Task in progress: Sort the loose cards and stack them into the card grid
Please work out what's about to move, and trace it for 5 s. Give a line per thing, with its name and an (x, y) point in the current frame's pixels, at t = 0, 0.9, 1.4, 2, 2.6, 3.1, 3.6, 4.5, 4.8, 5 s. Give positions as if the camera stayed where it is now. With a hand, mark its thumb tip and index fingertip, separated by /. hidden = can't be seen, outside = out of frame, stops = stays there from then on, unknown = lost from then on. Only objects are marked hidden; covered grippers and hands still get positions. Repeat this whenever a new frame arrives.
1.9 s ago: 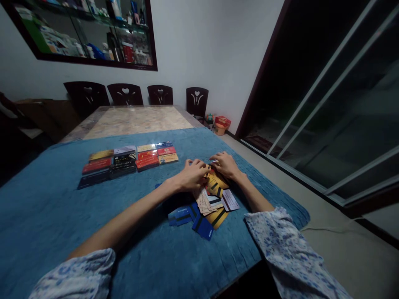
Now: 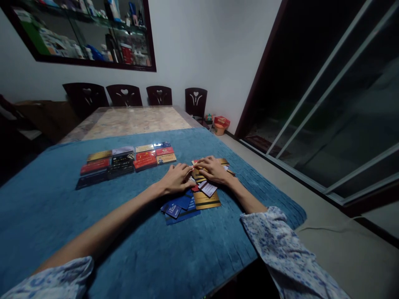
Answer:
gold card with black stripe: (198, 175) (197, 174) (188, 174) (182, 175) (178, 171) (174, 168) (172, 168) stops
left hand: (195, 184)/(194, 172) (193, 180)/(198, 174) (181, 180)/(183, 178) (173, 183)/(179, 172) (167, 173)/(173, 171) (163, 173)/(171, 167) (159, 171)/(168, 166) (160, 173)/(166, 170) (160, 173)/(165, 165) (160, 173)/(165, 164)
right hand: (198, 170)/(193, 167) (197, 167)/(194, 165) (193, 175)/(189, 172) (188, 181)/(185, 174) (185, 172)/(185, 172) (183, 169)/(181, 168) (182, 169)/(176, 163) (179, 170)/(172, 165) (179, 169)/(173, 164) (180, 171)/(173, 163)

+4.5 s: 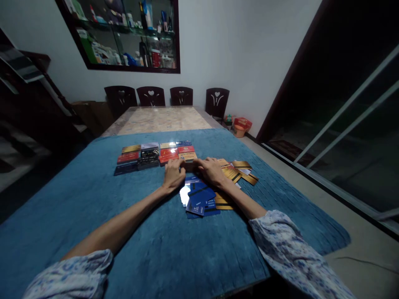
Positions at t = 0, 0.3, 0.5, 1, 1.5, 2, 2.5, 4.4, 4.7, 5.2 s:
gold card with black stripe: (191, 166) (190, 165) (190, 166) (191, 165) (188, 166) (173, 163) (153, 159) (127, 151) stops
left hand: (182, 168)/(187, 166) (181, 168)/(186, 161) (182, 168)/(186, 160) (184, 172)/(188, 157) (181, 174)/(185, 159) (167, 173)/(170, 158) (149, 167)/(153, 154) (124, 157)/(129, 155) stops
right hand: (200, 167)/(193, 162) (199, 167)/(193, 161) (200, 168)/(194, 160) (199, 170)/(196, 157) (199, 170)/(194, 159) (186, 167)/(180, 156) (168, 163)/(164, 155) (138, 153)/(137, 152) stops

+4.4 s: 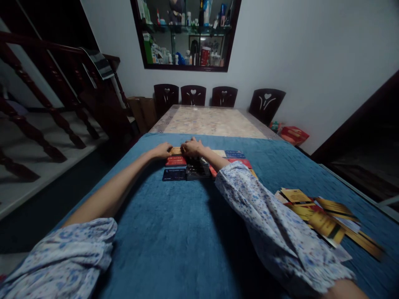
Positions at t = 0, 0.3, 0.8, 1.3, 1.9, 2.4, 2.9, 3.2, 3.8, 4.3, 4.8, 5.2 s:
blue card with black stripe: (287, 250) (287, 250) (287, 250) (287, 250) (287, 250) (287, 250) (287, 250) (287, 250) (266, 223) (266, 218) (264, 212) (267, 211)
left hand: (169, 155)/(173, 153) (170, 155)/(173, 154) (169, 155)/(174, 153) (171, 152)/(173, 148) (188, 154)/(189, 156) (219, 176)/(223, 179) (267, 226)/(263, 210) (269, 241)/(267, 214) (244, 200)/(247, 200) (249, 209)/(250, 202) (246, 210)/(251, 198) (250, 206)/(251, 201)
right hand: (183, 154)/(182, 152) (184, 154)/(182, 152) (186, 154)/(182, 150) (186, 151)/(182, 145) (202, 151)/(199, 152) (230, 166)/(225, 166) (250, 185)/(245, 184) (257, 194)/(252, 193) (259, 220)/(254, 208) (261, 221)/(251, 204) (261, 215)/(253, 201) (261, 213)/(253, 200)

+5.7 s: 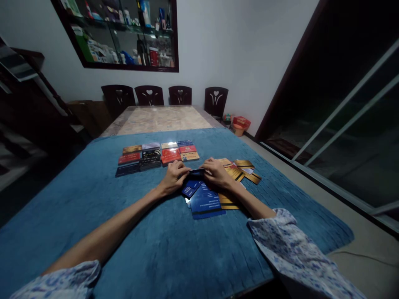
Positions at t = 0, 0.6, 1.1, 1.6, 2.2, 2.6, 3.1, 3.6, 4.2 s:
blue card with black stripe: (196, 172) (194, 166) (191, 165) (189, 163) (186, 165) (185, 166) (184, 165) stops
left hand: (188, 172)/(192, 172) (185, 168)/(188, 168) (184, 168)/(186, 166) (182, 166)/(183, 161) (176, 165)/(181, 162) (175, 169)/(181, 164) (176, 173)/(180, 161) (178, 171)/(179, 160) (179, 171)/(179, 158)
right hand: (202, 171)/(197, 173) (198, 167)/(194, 166) (196, 170)/(193, 170) (197, 166)/(195, 167) (193, 162)/(191, 163) (194, 163)/(190, 162) (195, 169)/(187, 159) (194, 167)/(187, 157) (196, 168)/(189, 155)

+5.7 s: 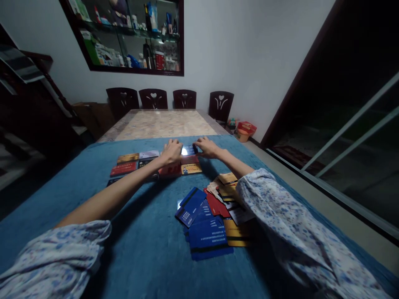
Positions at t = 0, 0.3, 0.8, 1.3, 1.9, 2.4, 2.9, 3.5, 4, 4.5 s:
left hand: (181, 156)/(183, 150) (183, 154)/(184, 150) (181, 156)/(183, 155) (180, 157)/(184, 154) (178, 160)/(183, 157) (180, 182)/(186, 177) (187, 209)/(191, 200) (186, 215)/(191, 204) (187, 217)/(190, 207) (184, 212)/(188, 200)
right hand: (197, 155)/(193, 148) (196, 154)/(193, 147) (195, 155)/(192, 150) (196, 154)/(191, 152) (199, 155)/(193, 152) (197, 168)/(192, 168) (199, 195)/(190, 191) (199, 206)/(190, 196) (198, 207)/(190, 199) (195, 207)/(189, 200)

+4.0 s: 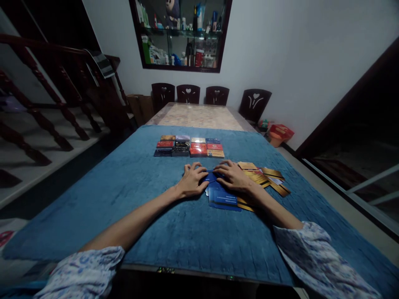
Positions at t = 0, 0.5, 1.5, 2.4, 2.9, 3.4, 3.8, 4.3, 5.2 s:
blue card with black stripe: (211, 177) (210, 175) (210, 167) (208, 159) (206, 161) stops
left hand: (208, 183)/(210, 178) (205, 180)/(209, 174) (200, 165)/(205, 165) (197, 166)/(202, 163) (197, 164)/(201, 158) (196, 164)/(200, 163) (194, 164)/(201, 161) (195, 165)/(201, 160) (196, 170)/(200, 158)
right hand: (216, 179)/(211, 173) (214, 180)/(210, 174) (218, 171)/(215, 171) (214, 159)/(211, 159) (210, 159)/(206, 158) (207, 161)/(204, 161) (212, 162)/(207, 160) (213, 165)/(207, 159) (214, 167)/(207, 156)

